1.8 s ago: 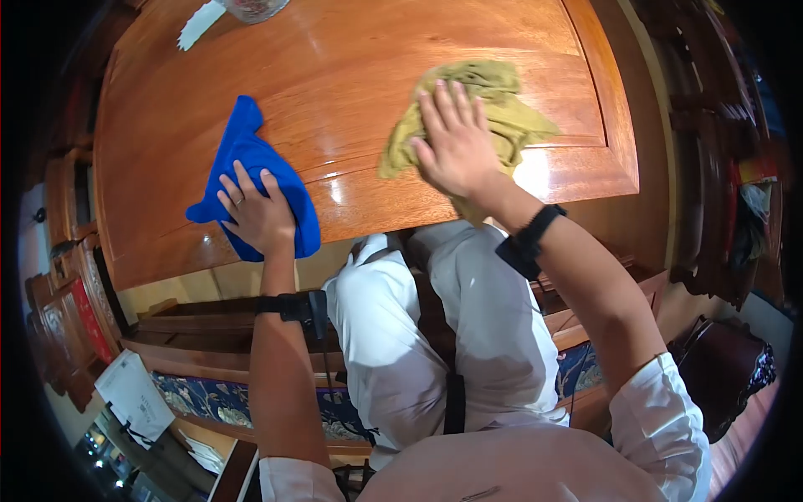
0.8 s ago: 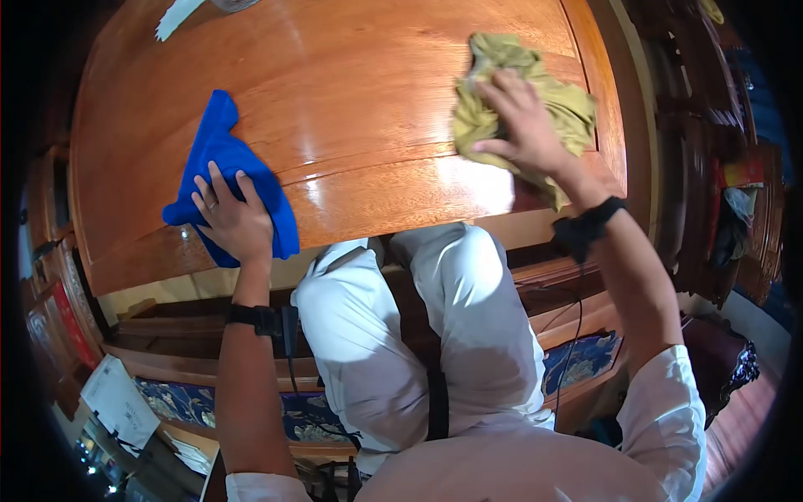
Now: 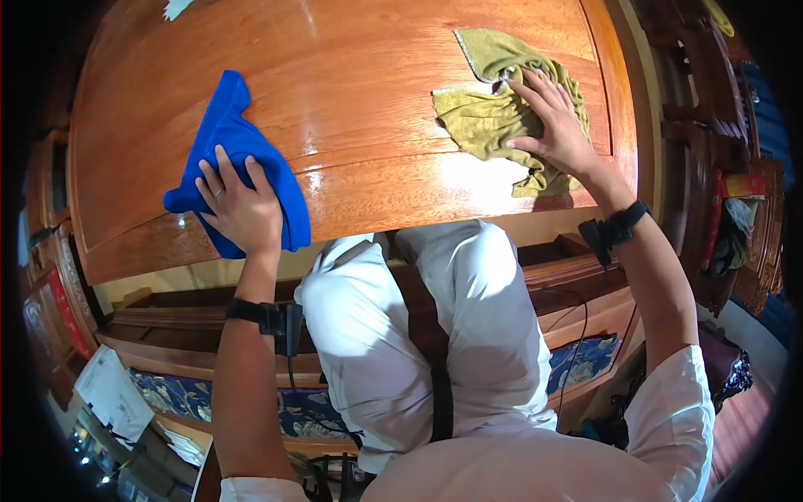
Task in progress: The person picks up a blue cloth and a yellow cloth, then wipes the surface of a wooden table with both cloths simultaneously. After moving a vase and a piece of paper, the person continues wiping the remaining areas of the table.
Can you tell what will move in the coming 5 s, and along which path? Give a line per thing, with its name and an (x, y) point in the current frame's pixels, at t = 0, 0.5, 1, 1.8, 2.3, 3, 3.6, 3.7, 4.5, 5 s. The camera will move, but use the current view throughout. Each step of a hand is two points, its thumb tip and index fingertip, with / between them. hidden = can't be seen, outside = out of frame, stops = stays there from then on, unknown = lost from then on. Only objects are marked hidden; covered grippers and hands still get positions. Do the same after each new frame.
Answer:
blue cloth: (237, 176) (237, 173) (243, 162) (277, 135) (232, 163) (322, 153) (322, 156) (318, 154) (320, 154) (325, 128)
yellow cloth: (512, 110) (378, 104) (553, 122) (527, 118) (562, 135) (521, 144) (583, 156) (535, 145) (609, 159) (603, 130)
left hand: (252, 159)/(218, 147) (253, 158)/(219, 148) (256, 168)/(234, 126) (308, 157)/(288, 87) (247, 169)/(220, 133) (351, 147)/(315, 116) (346, 149)/(314, 118) (345, 148)/(313, 117) (347, 149)/(315, 115) (350, 124)/(326, 84)
right hand: (504, 145)/(508, 81) (320, 161)/(307, 103) (542, 145)/(557, 105) (478, 142)/(477, 79) (563, 149)/(567, 113) (507, 189)/(509, 142) (529, 157)/(558, 128) (491, 177)/(509, 134) (594, 147)/(616, 134) unknown

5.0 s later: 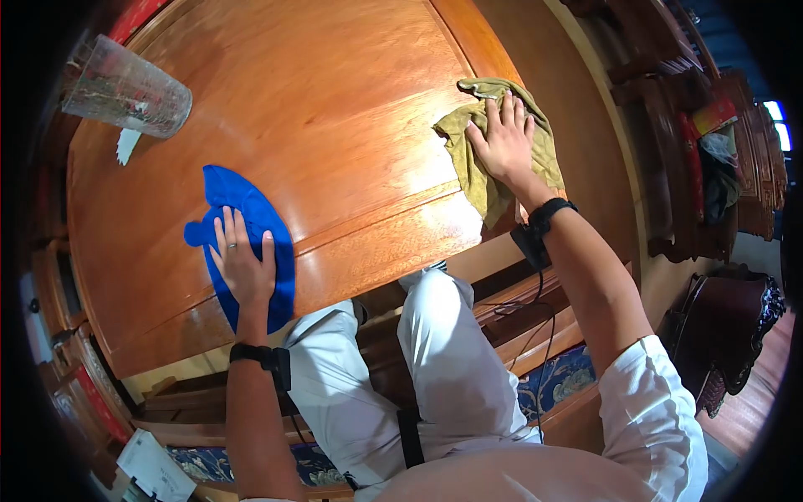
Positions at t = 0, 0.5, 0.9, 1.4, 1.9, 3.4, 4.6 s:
blue cloth: (246, 245) (243, 235) (242, 235) (227, 265) (226, 268) (212, 211) (304, 221)
yellow cloth: (502, 147) (486, 118) (459, 133) (420, 192) (325, 122) (429, 179) (472, 175)
left hand: (264, 235)/(236, 210) (259, 224)/(233, 201) (258, 222)/(233, 202) (242, 272)/(216, 252) (238, 274)/(213, 253) (225, 185)/(195, 174) (276, 248)/(250, 208)

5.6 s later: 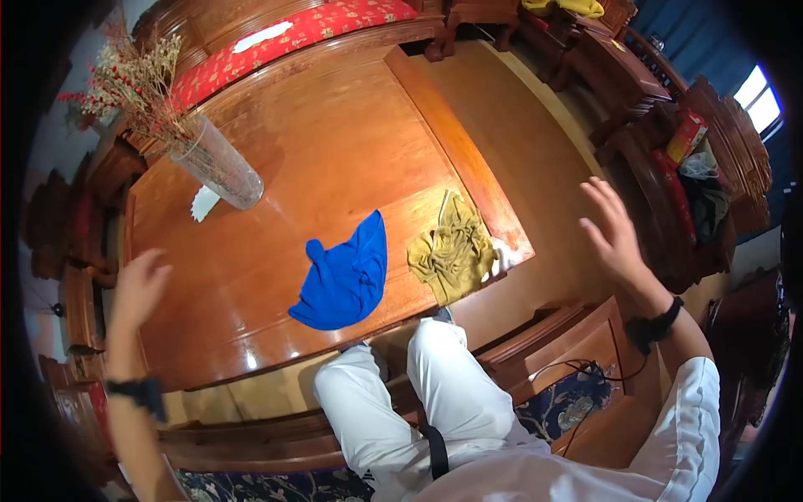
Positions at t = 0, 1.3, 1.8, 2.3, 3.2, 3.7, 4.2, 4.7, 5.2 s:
blue cloth: (343, 276) (264, 301) (269, 303) (268, 301) (296, 288) (322, 283) (248, 329) (362, 282) (294, 305)
yellow cloth: (452, 251) (445, 241) (390, 268) (391, 249) (442, 244) (450, 241) stops
left hand: (162, 273)/(158, 256) (279, 283)/(260, 273) (281, 282)/(261, 274) (279, 282)/(258, 274) (310, 261)/(289, 257) (340, 287)/(337, 264) (251, 300)/(234, 306) (388, 304)/(383, 278) (315, 314)/(304, 291)
right hand: (585, 225)/(585, 187) (418, 237)/(440, 214) (410, 253)/(399, 235) (367, 257)/(366, 232) (456, 244)/(466, 223) stops

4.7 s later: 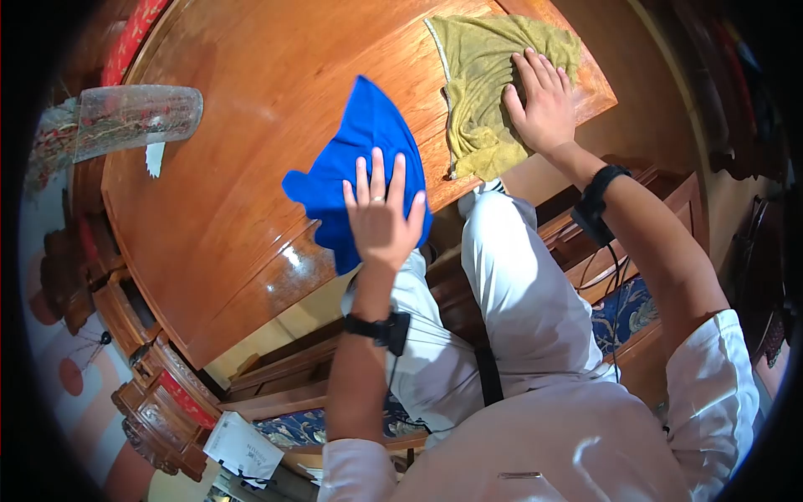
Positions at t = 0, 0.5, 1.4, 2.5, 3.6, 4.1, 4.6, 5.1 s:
blue cloth: (364, 173) (281, 234) (267, 244) (269, 245) (267, 240) (278, 255) (271, 235) (272, 237)
yellow cloth: (502, 90) (500, 81) (500, 80) (480, 98) (414, 12) (262, 154) (500, 2) (520, 54)
left hand: (413, 196)/(396, 159) (313, 235)/(288, 210) (299, 227)/(266, 211) (302, 223)/(267, 208) (298, 230)/(267, 212) stops
right hand: (510, 86)/(518, 54) (510, 85)/(517, 53) (487, 76)/(508, 45) (452, 93)/(471, 53) outside (273, 169)/(253, 152) (499, 25)/outside (489, 46)/(514, 24)

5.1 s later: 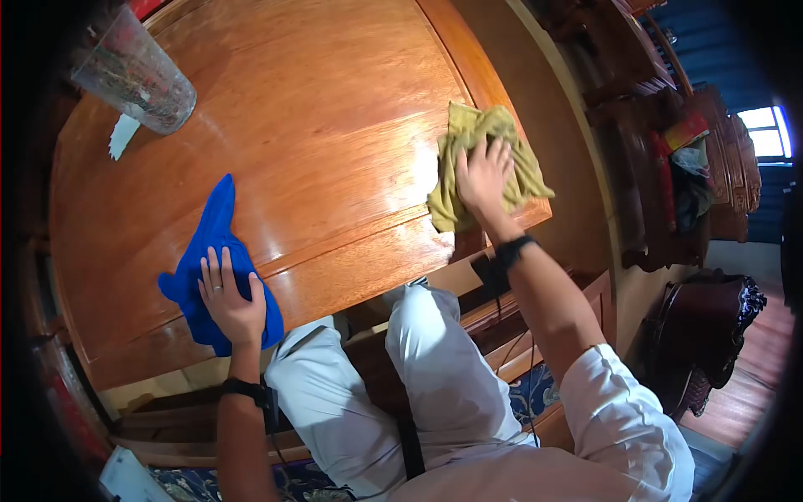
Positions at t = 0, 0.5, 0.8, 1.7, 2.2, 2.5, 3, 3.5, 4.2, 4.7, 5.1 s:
blue cloth: (222, 276) (221, 275) (221, 273) (221, 273) (220, 278) (218, 276) (218, 277) (216, 279) (212, 278) (217, 269) (258, 266)
yellow cloth: (484, 166) (341, 130) (490, 93) (463, 75) (501, 163) (457, 145) (434, 167) (446, 162) (465, 174) stops
left hand: (246, 277)/(225, 250) (248, 278)/(223, 249) (247, 277)/(223, 250) (244, 279)/(222, 250) (246, 279)/(224, 251) (247, 278)/(223, 251) (249, 281)/(225, 252) (250, 280)/(226, 253) (240, 281)/(220, 256) (243, 248)/(213, 237) (286, 280)/(262, 249)
right hand: (462, 153)/(487, 139) (346, 130)/(335, 104) (476, 85)/(498, 77) (441, 76)/(453, 61) (479, 176)/(497, 153) (405, 143)/(430, 126) (458, 199)/(455, 165) (413, 174)/(430, 151) (471, 186)/(482, 155) (474, 185)/(488, 155) unknown

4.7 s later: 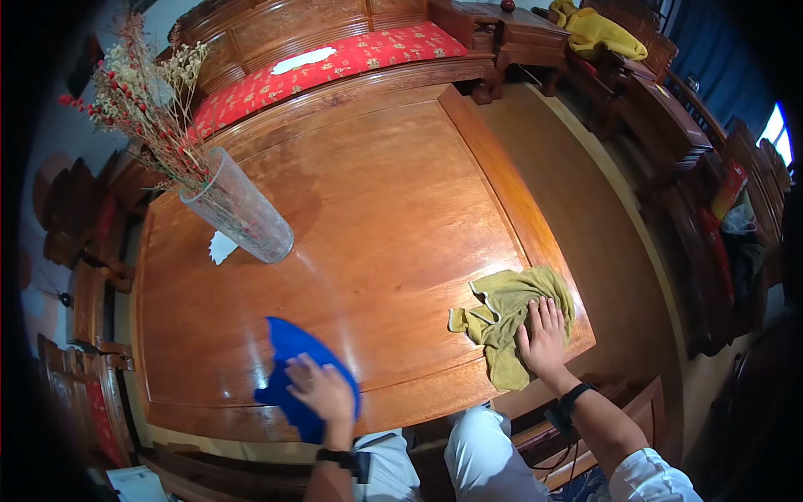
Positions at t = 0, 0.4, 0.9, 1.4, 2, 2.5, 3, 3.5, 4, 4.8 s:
blue cloth: (307, 379) (343, 384) (301, 392) (302, 392) (303, 390) (302, 391) (302, 391) (305, 387) (308, 386) (411, 300)
yellow cloth: (516, 319) (515, 320) (515, 322) (461, 321) (515, 320) (538, 315) (538, 314) (536, 313) (536, 307) (539, 305)
left hand: (330, 368)/(306, 355) (364, 397)/(347, 373) (325, 406)/(304, 382) (325, 407)/(306, 384) (325, 406)/(305, 384) (324, 406)/(306, 384) (324, 406)/(305, 384) (324, 409)/(305, 384) (326, 406)/(305, 382) (447, 299)/(430, 272)

